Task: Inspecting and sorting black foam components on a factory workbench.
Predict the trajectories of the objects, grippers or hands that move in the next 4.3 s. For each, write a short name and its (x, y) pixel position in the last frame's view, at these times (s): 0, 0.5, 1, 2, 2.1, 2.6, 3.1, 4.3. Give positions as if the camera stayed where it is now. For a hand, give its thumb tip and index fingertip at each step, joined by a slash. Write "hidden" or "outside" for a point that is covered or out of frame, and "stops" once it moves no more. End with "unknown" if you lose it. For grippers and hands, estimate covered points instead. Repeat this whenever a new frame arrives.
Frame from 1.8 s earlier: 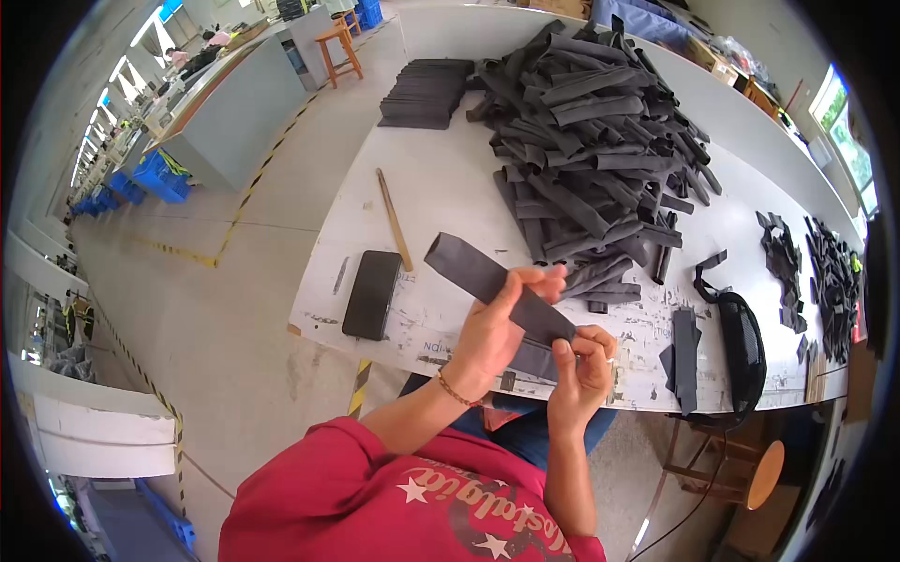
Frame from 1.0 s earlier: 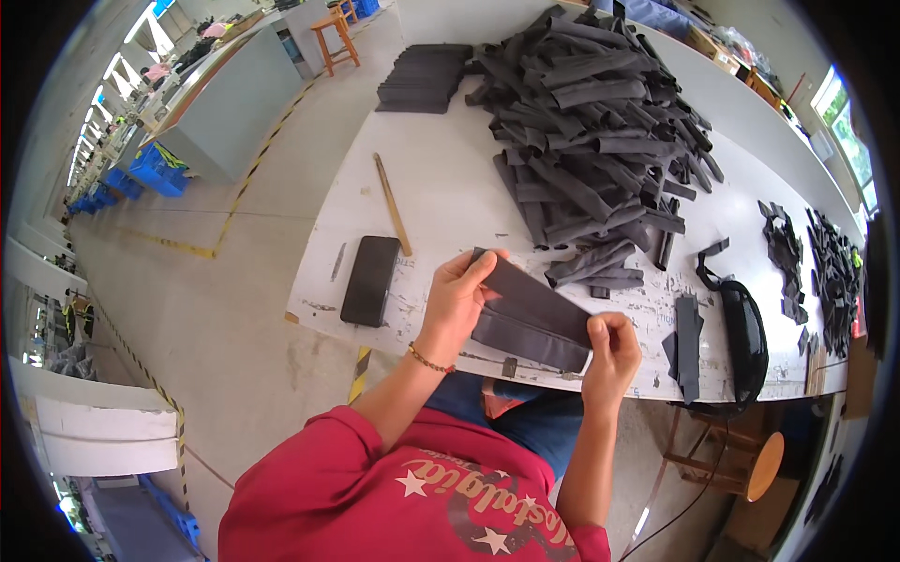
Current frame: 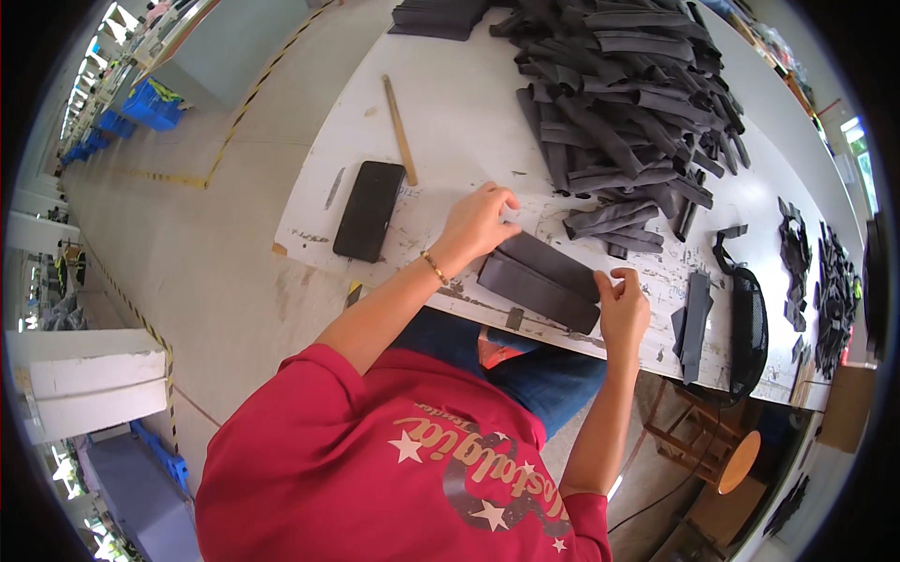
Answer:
dark gray fabric sleeve: (548, 263) (565, 273) stops
dark gray fabric sleeve: (612, 218) (614, 218) (608, 222) (572, 199) (568, 189) (574, 200) (566, 201) (577, 214)
flat black insert strip: (696, 322) (697, 297) (698, 299) (639, 307) (664, 304) (662, 288) (662, 269) (655, 268)
left hand: (518, 225)/(510, 216) (601, 212)/(594, 204) (609, 222)/(602, 219) (586, 200)/(588, 196) (579, 189)/(579, 185) (596, 206)/(584, 193) (603, 217)/(595, 201) (593, 202)/(593, 212)
right hand: (604, 275)/(614, 282) (681, 309)/(694, 307) (691, 314)/(694, 308) (622, 295)/(624, 275) (633, 311)/(647, 288) (631, 303)/(646, 272) (617, 253)/(623, 253) (633, 292)/(645, 268)

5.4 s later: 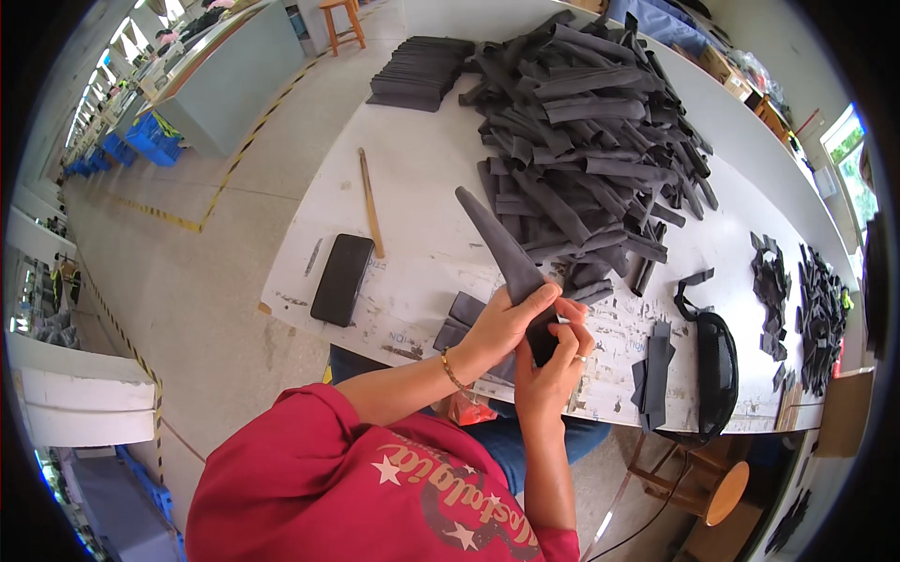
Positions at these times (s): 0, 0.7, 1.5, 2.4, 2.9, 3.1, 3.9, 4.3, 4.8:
dark gray fabric sleeve: (508, 257) (494, 262) (497, 275) (502, 288) (512, 323) (499, 327) (518, 337) stops
dark gray fabric sleeve: (589, 292) (589, 292) (589, 292) (589, 292) (589, 292) (589, 292) (575, 298) (567, 288) (510, 267)
flat black insert strip: hidden hidden hidden (655, 371) (655, 371) (655, 371) (657, 358) (654, 356) (580, 353)
left hand: (552, 284)/(562, 296) (540, 295)/(554, 305) (521, 271)/(544, 283) (507, 270)/(538, 279) (490, 284)/(491, 284) (476, 297)/(475, 290) (558, 299)/(553, 291) (564, 303)/(563, 286) (524, 255)/(531, 265)
right hand: (531, 340)/(553, 328) (531, 344)/(542, 332) (546, 346)/(553, 340) (557, 335)/(554, 341) (568, 339)/(568, 335) (552, 337)/(558, 333) (649, 373)/(664, 367) (644, 373)/(650, 370) (562, 363)/(582, 360)

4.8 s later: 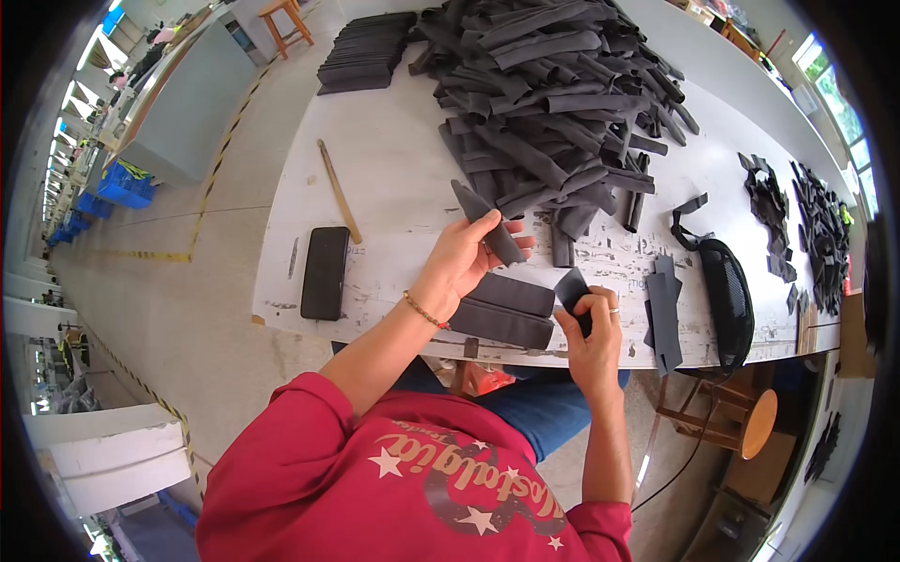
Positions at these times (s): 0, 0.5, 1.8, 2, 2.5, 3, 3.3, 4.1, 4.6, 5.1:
dark gray fabric sleeve: (487, 223) (499, 230) (496, 237) (500, 241) (482, 231) (485, 234) (480, 234) (465, 249) (425, 229) (434, 223)
flat black insert strip: (577, 301) (546, 308) (578, 280) (577, 279) (571, 299) (574, 302) (580, 304) (520, 304) (505, 296) (517, 306)
left hand: (499, 209)/(509, 218) (503, 216)/(522, 223) (506, 230)/(511, 224) (511, 233)/(517, 226) (503, 218)/(511, 218) (509, 226)/(518, 221) (514, 231)/(520, 223) (528, 243)/(536, 253) (512, 243)/(529, 249) (504, 224)/(518, 239)
right hand: (562, 314)/(582, 308) (534, 276)/(537, 264) (548, 270)/(551, 267) (547, 268)/(553, 262) (552, 316)/(572, 273) (550, 296)/(561, 269) (550, 295)/(563, 266) (516, 298)/(530, 284) (508, 299)/(518, 285) (516, 317)/(527, 309)

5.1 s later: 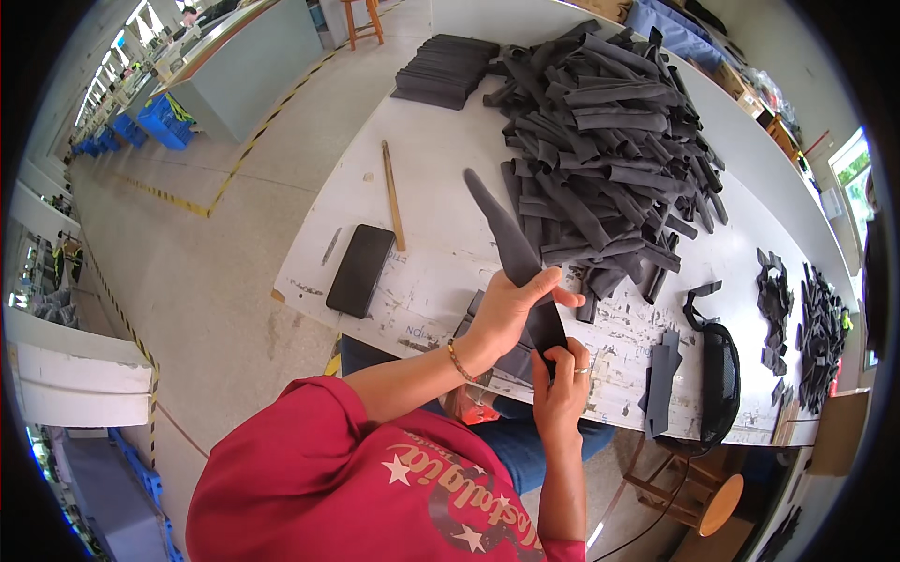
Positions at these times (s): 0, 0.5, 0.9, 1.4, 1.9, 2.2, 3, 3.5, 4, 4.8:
dark gray fabric sleeve: (516, 256) (508, 275) (517, 282) (516, 279) (512, 277) (526, 257) (560, 278) (561, 289) (537, 317) (544, 330)
left hand: (554, 271)/(561, 286) (544, 278)/(558, 276) (539, 280)/(563, 285) (540, 293)/(564, 298) (538, 288)/(563, 294) (515, 253)/(548, 254) (524, 267)/(556, 270) (484, 265)/(489, 256) (492, 279)/(492, 280) (528, 226)/(514, 236)
right hand: (538, 356)/(550, 351) (542, 355)/(554, 347) (551, 353)/(559, 351) (544, 349)/(553, 349) (536, 345)/(547, 341) (565, 334)/(570, 332) (540, 336)/(549, 339) (553, 343)/(566, 341) (586, 337)/(580, 345) (650, 376)/(658, 375)

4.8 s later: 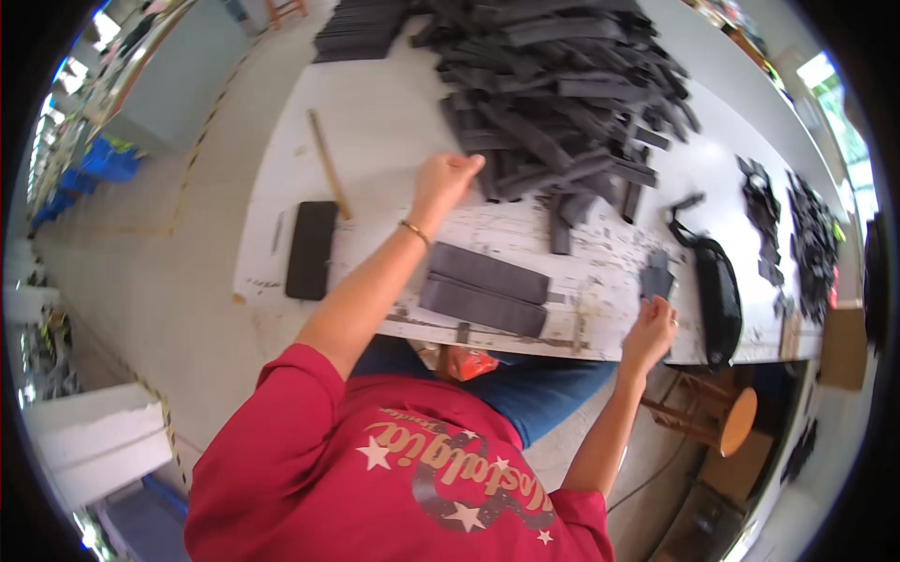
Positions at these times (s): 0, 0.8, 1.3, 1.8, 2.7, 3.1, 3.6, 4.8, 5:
dark gray fabric sleeve: (475, 157) (467, 169) (473, 191) (474, 193) (482, 199) (456, 201) (437, 205) (449, 229) (449, 227)
flat black insert strip: (655, 284) (624, 285) (562, 298) (567, 302) (591, 303) (527, 305) (506, 287) hidden hidden
left hand: (480, 162)/(468, 175) (448, 171)/(464, 180) (474, 190)/(491, 184) (499, 205)/(488, 177) (529, 245)/(497, 184) (523, 233)/(542, 238) (505, 226)/(534, 238) (481, 228)/(510, 231) (483, 228)/(512, 229)
right hand: (643, 302)/(651, 300) (616, 297)/(635, 287) (536, 305)/(562, 290) (537, 306)/(561, 269) (547, 277)/(558, 247) (511, 282)/(532, 263) (510, 292)/(516, 283) (520, 290)/(526, 287) (517, 286)/(523, 282)

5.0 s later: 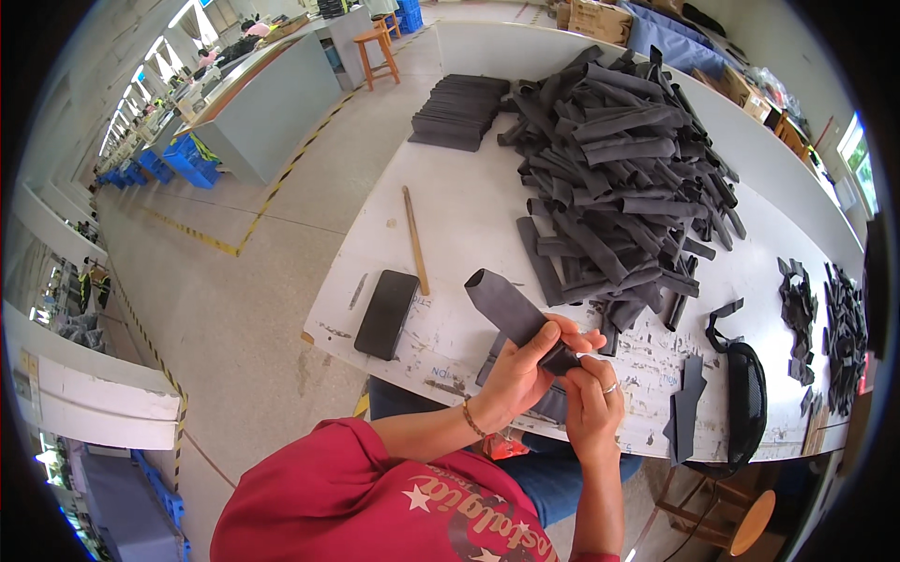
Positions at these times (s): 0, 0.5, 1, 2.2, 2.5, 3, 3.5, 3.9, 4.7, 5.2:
dark gray fabric sleeve: (520, 320) (522, 310) (537, 332) (533, 328) (527, 329) (534, 388) (535, 390) (537, 397) (526, 395) (526, 395)
dark gray fabric sleeve: (539, 260) (539, 260) (539, 260) (539, 260) (539, 260) (539, 260) (539, 260) (539, 260) (539, 260) (511, 271)
left hand: (548, 326)/(570, 329) (529, 295)/(562, 295) (509, 299)/(529, 298) (538, 314)/(558, 310) (533, 313)/(552, 316) (514, 373)/(507, 360) (503, 381)/(498, 351) (503, 405)/(519, 371) (539, 259)/(523, 261) (503, 267)/(502, 273)
right hand: (566, 377)/(572, 374) (584, 366)/(593, 372) (577, 368)/(588, 367) (577, 368)/(584, 368) (568, 367)/(576, 369) (576, 410)/(589, 407) (571, 414)/(589, 403) (559, 421)/(586, 392) (670, 414)/(686, 407) (672, 419)/(685, 411)

